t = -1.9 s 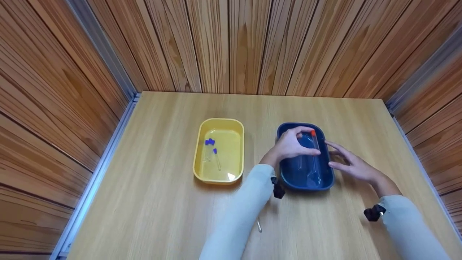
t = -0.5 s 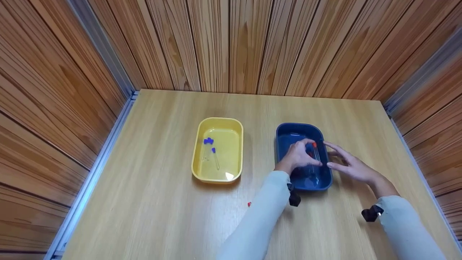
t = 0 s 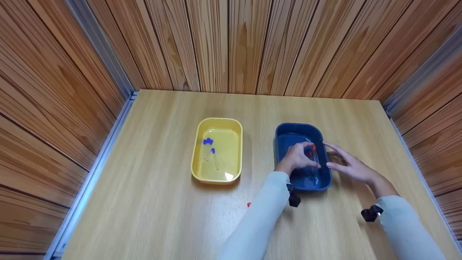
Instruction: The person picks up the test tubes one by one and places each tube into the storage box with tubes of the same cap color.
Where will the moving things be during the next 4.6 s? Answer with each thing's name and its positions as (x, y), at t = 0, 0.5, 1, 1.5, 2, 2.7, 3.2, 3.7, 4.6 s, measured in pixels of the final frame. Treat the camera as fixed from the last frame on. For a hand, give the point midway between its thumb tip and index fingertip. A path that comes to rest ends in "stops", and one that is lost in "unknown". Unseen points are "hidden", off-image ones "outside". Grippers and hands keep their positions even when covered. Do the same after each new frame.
left hand: (322, 154) (322, 156) (321, 155) (320, 154) (320, 150) (310, 146) (308, 162) (296, 182) (268, 207)

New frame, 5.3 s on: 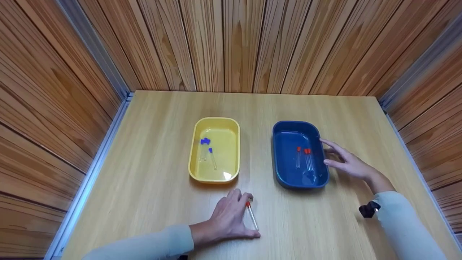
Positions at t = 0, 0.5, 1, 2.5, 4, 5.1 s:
clear test tube with orange-red cap: (253, 216) (252, 215) (251, 212) (266, 181) (293, 151) (305, 139)
left hand: (261, 216) (259, 216) (255, 215) (272, 180) (298, 150) (310, 138)

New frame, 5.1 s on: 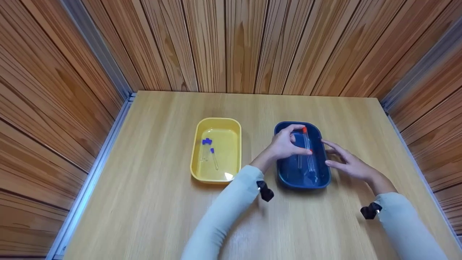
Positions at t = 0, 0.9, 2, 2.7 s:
clear test tube with orange-red cap: (307, 139) (309, 143) (309, 146) (313, 148)
left hand: (311, 139) (314, 143) (315, 145) (319, 147)

